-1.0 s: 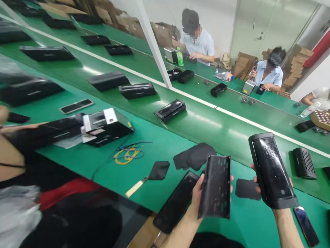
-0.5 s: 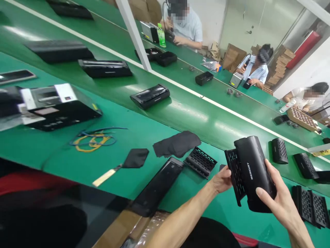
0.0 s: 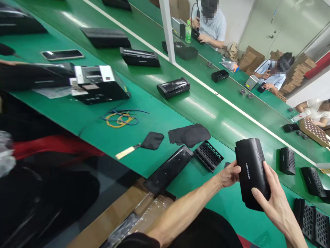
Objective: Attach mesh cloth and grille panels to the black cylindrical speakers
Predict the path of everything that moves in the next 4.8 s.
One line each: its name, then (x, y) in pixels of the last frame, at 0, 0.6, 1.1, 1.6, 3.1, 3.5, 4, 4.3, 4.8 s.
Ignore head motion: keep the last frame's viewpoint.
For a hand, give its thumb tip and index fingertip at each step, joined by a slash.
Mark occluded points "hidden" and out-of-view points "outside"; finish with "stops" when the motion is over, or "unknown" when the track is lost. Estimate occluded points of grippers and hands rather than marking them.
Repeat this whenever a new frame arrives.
black cylindrical speaker: (252, 173) (256, 164) (276, 174) (284, 180) (263, 206) (256, 205) (253, 170) (263, 149) (272, 154)
black perforated grille panel: (238, 165) hidden hidden hidden (266, 214) (258, 210) (256, 169) (265, 149) (275, 154)
black perforated grille panel: (208, 156) (208, 156) (208, 156) (208, 156) (208, 156) (208, 156) (209, 159) (205, 160) (209, 178)
black mesh cloth sheet: (227, 166) (227, 166) (227, 166) (227, 166) (227, 166) (227, 166) (227, 166) (227, 166) (235, 173)
left hand: (241, 169)/(251, 161) (246, 164)/(246, 150) (249, 166)/(257, 142) (244, 177)/(250, 173) (225, 202)/(221, 186) (228, 201)/(223, 185) (221, 163)/(218, 155) (209, 147)/(210, 146) (212, 165)/(207, 164)
right hand: (254, 187)/(263, 163) (251, 189)/(279, 175) (268, 200)/(278, 180) (256, 203)/(271, 174) (249, 227)/(248, 211) (246, 229)/(246, 213) (257, 181)/(254, 179) (266, 156)/(260, 159) (229, 175)/(230, 178)

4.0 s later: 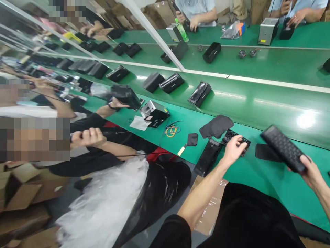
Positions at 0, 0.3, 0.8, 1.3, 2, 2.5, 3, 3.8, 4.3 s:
black cylindrical speaker: (284, 148) (303, 117) (315, 121) stops
black perforated grille panel: (286, 147) (306, 115) (319, 121) stops
black perforated grille panel: (236, 141) (235, 142) (240, 158) (263, 170) (265, 173) (261, 170) stops
black mesh cloth sheet: (267, 152) (267, 152) (270, 150) (271, 157) (265, 174) (261, 172) stops
left hand: (246, 144)/(243, 136) (233, 130)/(234, 129) (235, 148)/(233, 147) (252, 159)/(252, 159) (256, 165)/(255, 159) (252, 164)/(251, 156) (250, 163)/(251, 158) stops
right hand: (299, 156)/(296, 154) (313, 123)/(305, 127) (264, 152)/(265, 154) (281, 161)/(281, 166) (280, 172)/(281, 172) (276, 173)/(283, 177) (280, 170)/(280, 173) stops

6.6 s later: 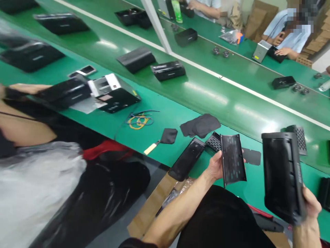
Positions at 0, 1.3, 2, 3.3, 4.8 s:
black cylindrical speaker: hidden (264, 169) (266, 154) (277, 180) (276, 174)
black perforated grille panel: (233, 158) (248, 158) hidden (260, 185) (265, 176)
left hand: (219, 151)/(242, 152) (252, 161)/(260, 152) (256, 153)/(253, 140) (257, 174)/(255, 152) (253, 164)/(244, 152)

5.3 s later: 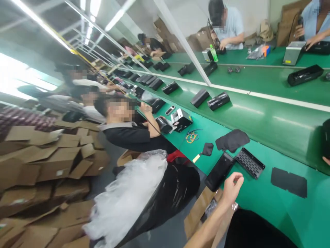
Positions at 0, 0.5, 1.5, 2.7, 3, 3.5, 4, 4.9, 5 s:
black perforated grille panel: (250, 163) (250, 163) (248, 159) (250, 163) (254, 168) (269, 183) (280, 200) (282, 204) (282, 205)
black mesh cloth sheet: (289, 182) (288, 180) (243, 157) (250, 164) (253, 167) (268, 184) (278, 201) (280, 205) (280, 205)
left hand: (242, 179)/(243, 179) (224, 141)/(225, 143) (246, 152)/(244, 158) (242, 154)/(241, 154) (246, 157)/(242, 159) (256, 174)/(252, 167) (263, 187)/(260, 178) (264, 187)/(262, 180) (263, 191)/(263, 180)

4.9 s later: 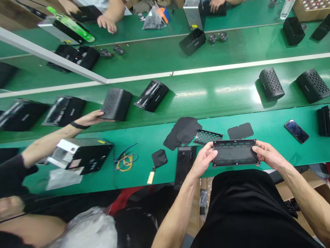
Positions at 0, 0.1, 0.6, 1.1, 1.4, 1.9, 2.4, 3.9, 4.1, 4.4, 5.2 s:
black perforated grille panel: (235, 152) (235, 153) (235, 152) (235, 144) (230, 146) (252, 136) (237, 138) (231, 151) (231, 152) (226, 149) (181, 139)
black mesh cloth sheet: (235, 154) (235, 154) (235, 153) (235, 146) (230, 148) (233, 144) (237, 139) (231, 153) (231, 153) (226, 151) (181, 139)
left hand: (218, 151)/(218, 147) (219, 155)/(218, 146) (220, 156)/(215, 146) (224, 146)/(217, 148) (228, 149)/(225, 152) unknown
right hand: (251, 148)/(249, 148) (252, 148)/(249, 148) (251, 147)/(253, 149) (250, 145)/(248, 143) (246, 145)/(244, 143) (251, 141)/(246, 135) (250, 143)/(252, 143) (246, 146)/(245, 148) (246, 145)/(245, 148) (241, 144)/(243, 148) (197, 121)/(202, 125)

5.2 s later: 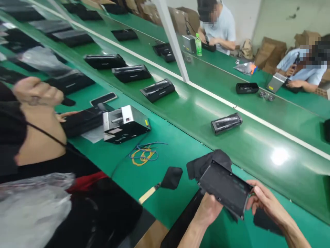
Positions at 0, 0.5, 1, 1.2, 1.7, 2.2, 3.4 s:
black cylindrical speaker: (226, 123) (225, 126) outside outside outside outside outside
black perforated grille panel: (226, 188) (207, 183) (231, 206) (259, 231) outside outside outside
black mesh cloth sheet: (226, 188) (206, 184) (231, 206) (259, 231) hidden hidden hidden
left hand: (212, 195)/(223, 176) (184, 190)/(211, 180) (214, 199)/(248, 200) (234, 215)/(271, 217) outside/(303, 239) outside/(301, 229) outside/(298, 223)
right hand: (251, 181)/(247, 181) (234, 131)/(227, 118) outside/(307, 162) outside/(308, 198) outside/(324, 213) outside/(310, 210) outside

